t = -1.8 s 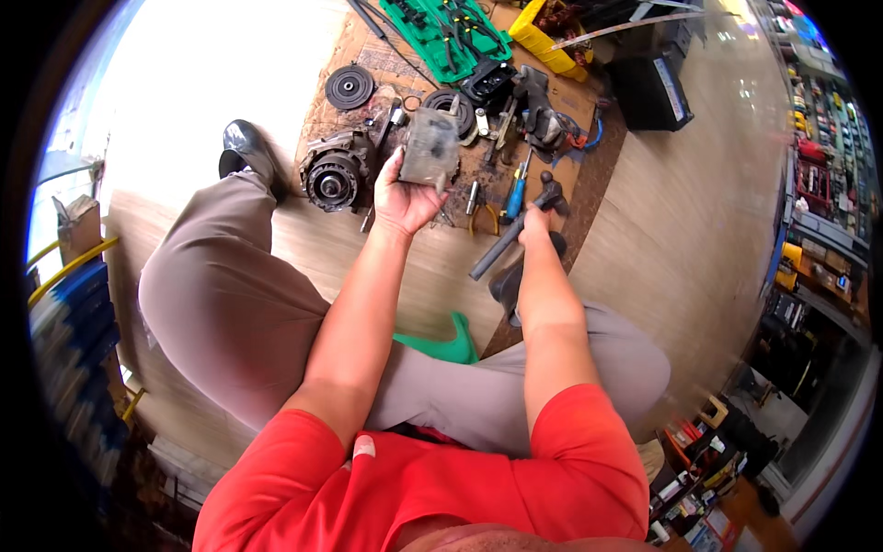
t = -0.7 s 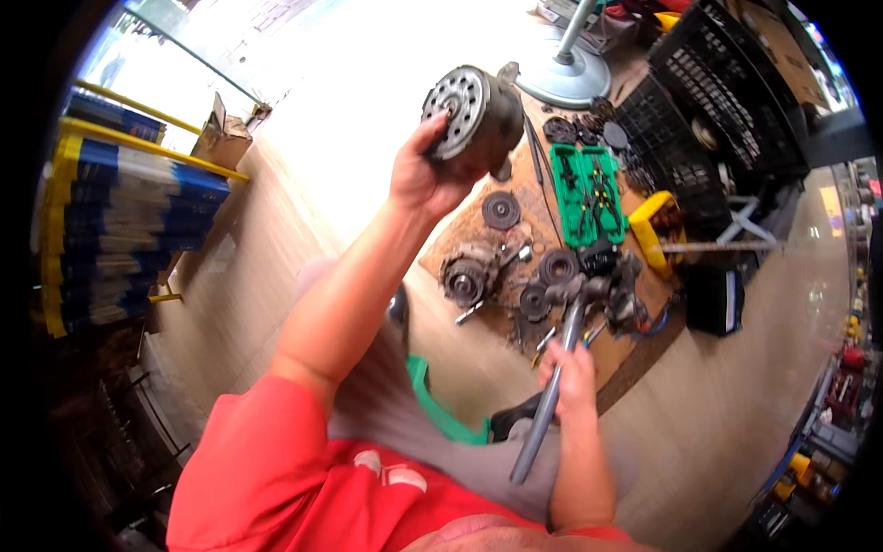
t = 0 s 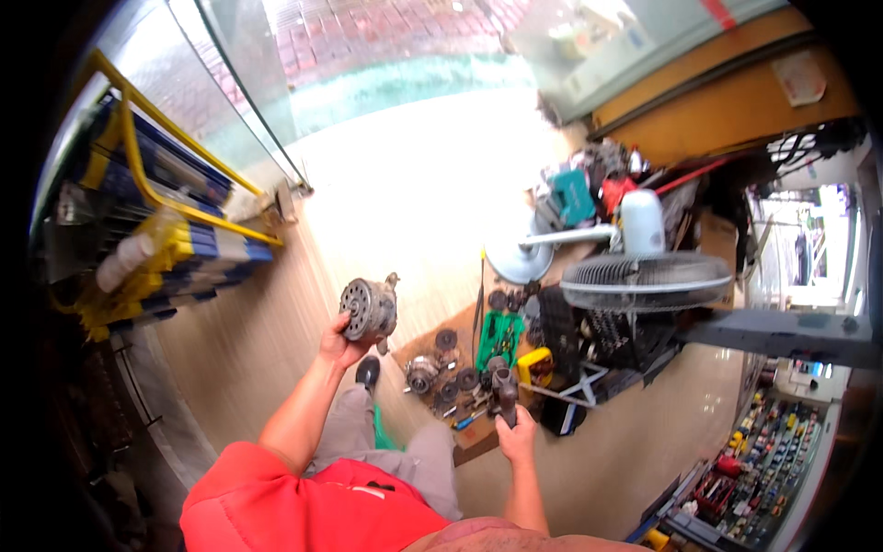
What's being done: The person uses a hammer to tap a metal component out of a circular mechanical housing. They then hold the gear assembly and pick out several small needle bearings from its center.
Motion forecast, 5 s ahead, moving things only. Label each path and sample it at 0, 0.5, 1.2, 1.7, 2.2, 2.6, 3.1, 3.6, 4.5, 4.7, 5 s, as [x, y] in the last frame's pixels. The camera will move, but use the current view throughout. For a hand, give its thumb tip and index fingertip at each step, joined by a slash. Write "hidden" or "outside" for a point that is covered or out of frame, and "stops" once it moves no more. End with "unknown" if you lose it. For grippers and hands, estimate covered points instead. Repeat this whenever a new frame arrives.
perforated round metal housing: [368, 309] [324, 15] outside outside outside outside [316, 6] [320, 47] [323, 61] stops
ball-peen hammer: [506, 396] [484, 209] outside outside outside outside outside [405, 26] [350, 56] [342, 55] [340, 58]
left hand: [346, 313]/[371, 294] [313, 20]/[325, 10] outside outside outside outside [314, 3]/[304, 9] [322, 44]/[310, 48] [323, 68]/[316, 57] [320, 69]/[312, 59] [320, 71]/[306, 63]
right hand: [500, 414]/[507, 409] [486, 229]/[493, 226] outside outside outside outside outside [403, 28]/[409, 28] [344, 54]/[346, 55] [337, 54]/[340, 55] [335, 59]/[337, 59]

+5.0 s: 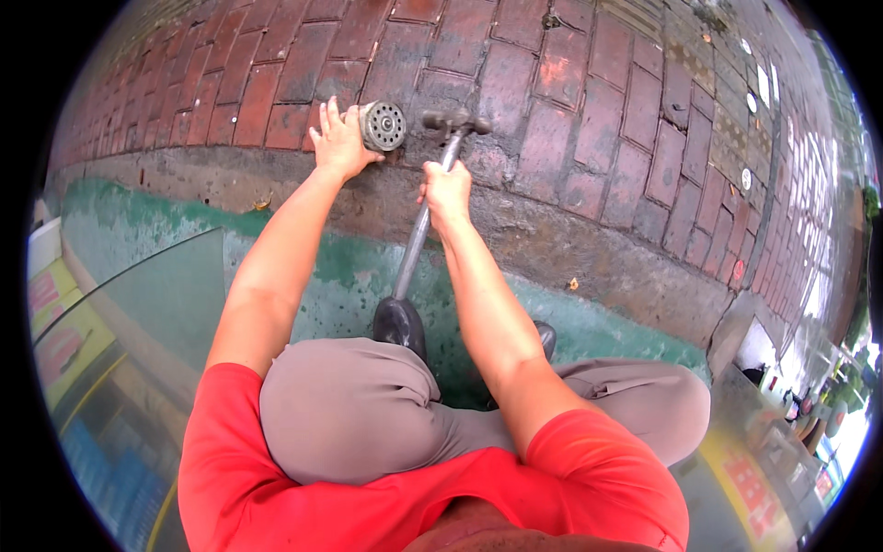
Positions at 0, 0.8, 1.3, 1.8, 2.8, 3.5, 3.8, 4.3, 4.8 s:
ball-peen hammer: [443, 168] [405, 165] [413, 157] [406, 155] [418, 158] [409, 161] [403, 159] [425, 155] [462, 193]
left hand: [376, 158]/[352, 105] [376, 158]/[352, 108] [388, 148]/[370, 98] [385, 150]/[371, 101] [345, 126]/[361, 115] [372, 126]/[330, 119] [373, 126]/[337, 119] [369, 127]/[337, 124] [348, 138]/[376, 131]
right hand: [427, 163]/[433, 167] [407, 177]/[422, 175] [414, 161]/[424, 163] [412, 166]/[423, 163] [422, 164]/[429, 165] [409, 166]/[418, 165] [409, 163]/[429, 158] [443, 161]/[460, 156] [434, 139]/[434, 132]

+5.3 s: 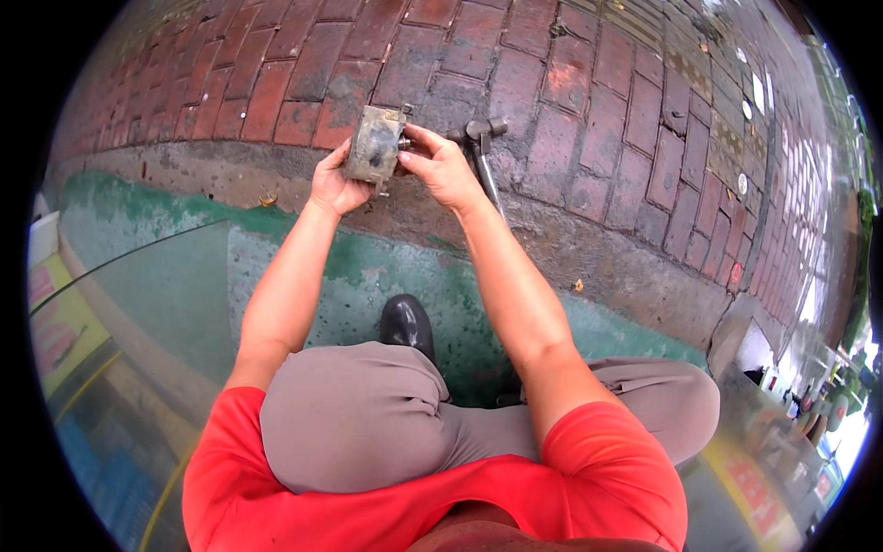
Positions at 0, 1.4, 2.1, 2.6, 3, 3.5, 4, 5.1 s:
perforated round metal housing: [375, 145] [272, 144] [326, 140] [322, 147] stops
ball-peen hammer: [486, 171] [486, 171] [487, 172] [461, 145] [497, 178] [497, 183] [469, 206] [469, 206]
dark gear-like rotor: hidden [453, 104] [411, 114] [411, 114] [411, 114] [424, 107] [408, 105] [425, 158]
left hand: [343, 138]/[377, 130] [291, 144]/[245, 137] [339, 147]/[300, 122] [370, 131]/[340, 95] [403, 146]/[394, 100] [438, 121]/[422, 86] [444, 114]/[414, 88] [402, 155]/[388, 129]
right hand: [400, 154]/[399, 126] [460, 100]/[465, 88] [485, 190]/[504, 192] [465, 156]/[480, 157] [492, 192]/[509, 192] [487, 213]/[507, 202] [489, 138]/[516, 125] [438, 171]/[454, 140]

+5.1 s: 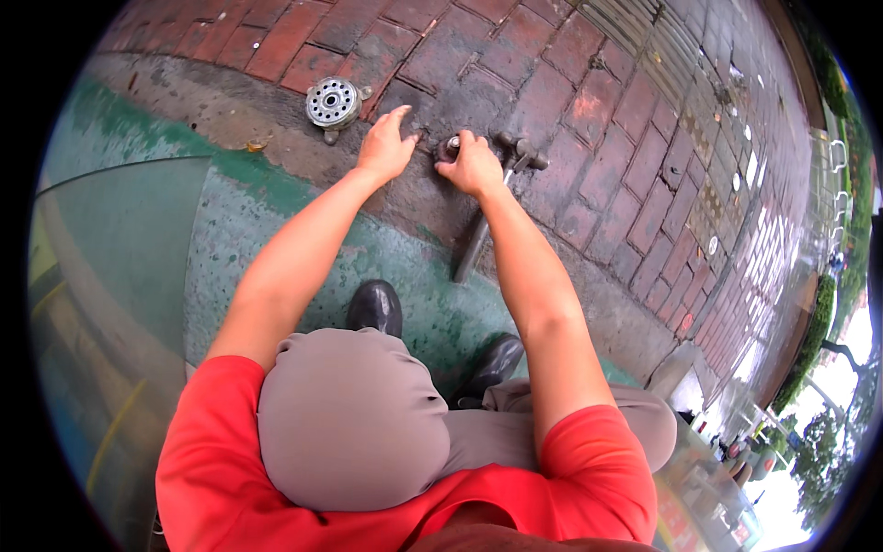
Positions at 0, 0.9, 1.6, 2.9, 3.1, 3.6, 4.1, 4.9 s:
dark gear-like rotor: [453, 149] [432, 111] [466, 96] [577, 168] [574, 165] [575, 170] [574, 165] [563, 190]
left hand: [416, 136]/[409, 105] [388, 145]/[379, 121] [350, 119]/[326, 73] [342, 115]/[323, 69] stops
right hand: [445, 163]/[469, 136] [428, 132]/[458, 108] [447, 106]/[496, 84] [560, 171]/[595, 155] [552, 169]/[592, 153] [565, 171]/[600, 163] [555, 163]/[594, 158] [541, 186]/[584, 178]

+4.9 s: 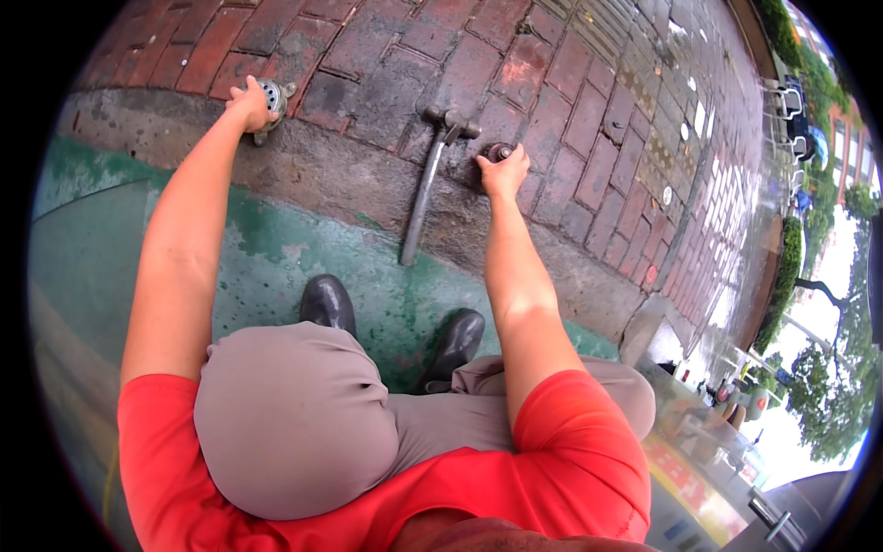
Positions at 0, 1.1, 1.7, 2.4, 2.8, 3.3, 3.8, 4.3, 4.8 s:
dark gear-like rotor: [498, 155] [490, 144] [502, 133] [522, 125] [499, 143] [481, 150] [521, 143] [494, 140] [487, 137]
left hand: [271, 116]/[248, 74] [275, 118]/[261, 75] [253, 115]/[238, 75] [268, 125]/[242, 81] [273, 118]/[250, 74] stops
right hand: [478, 156]/[522, 142] [492, 160]/[516, 147] [491, 143]/[518, 130] [519, 131]/[543, 118] [491, 137]/[513, 133] [493, 146]/[503, 137] [507, 136]/[539, 132] [482, 152]/[511, 132] [477, 149]/[507, 117]

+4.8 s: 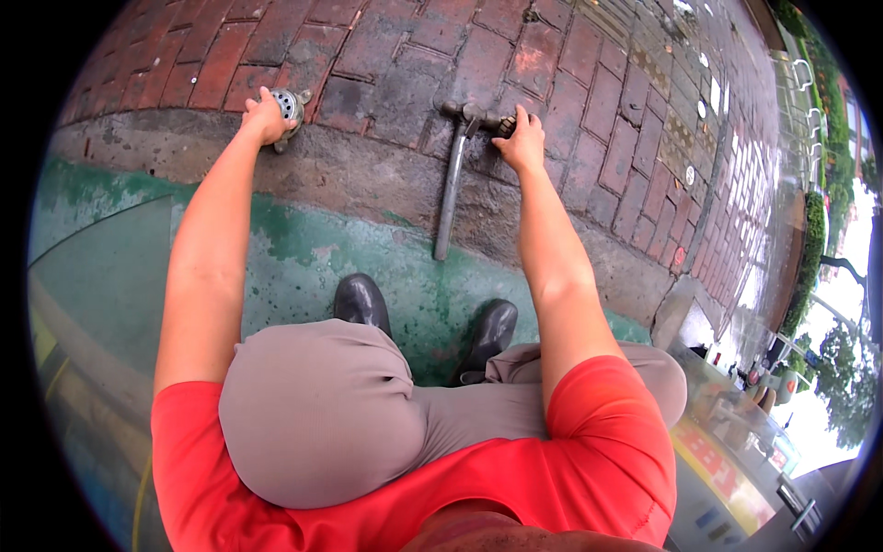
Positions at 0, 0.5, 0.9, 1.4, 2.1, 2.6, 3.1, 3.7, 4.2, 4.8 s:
dark gear-like rotor: [506, 127] [523, 134] [525, 137] [507, 134] [517, 123] [512, 109] [501, 107] [389, 126] [347, 150] [357, 155]
left hand: [292, 122]/[263, 85] [289, 122]/[260, 86] [289, 122]/[260, 85] [286, 125]/[259, 87] [287, 121]/[259, 84] [387, 174]/[378, 129] [354, 187]/[343, 149] [397, 138]/[403, 123] [341, 171]/[360, 131] [357, 168]/[349, 140]
right hand: [497, 140]/[524, 106] [509, 134]/[545, 122] [509, 139]/[543, 124] [508, 147]/[510, 123] [504, 130]/[531, 120] [524, 108]/[526, 106] [505, 120]/[519, 95] [404, 146]/[418, 110] [406, 122]/[412, 102] [454, 152]/[471, 152]

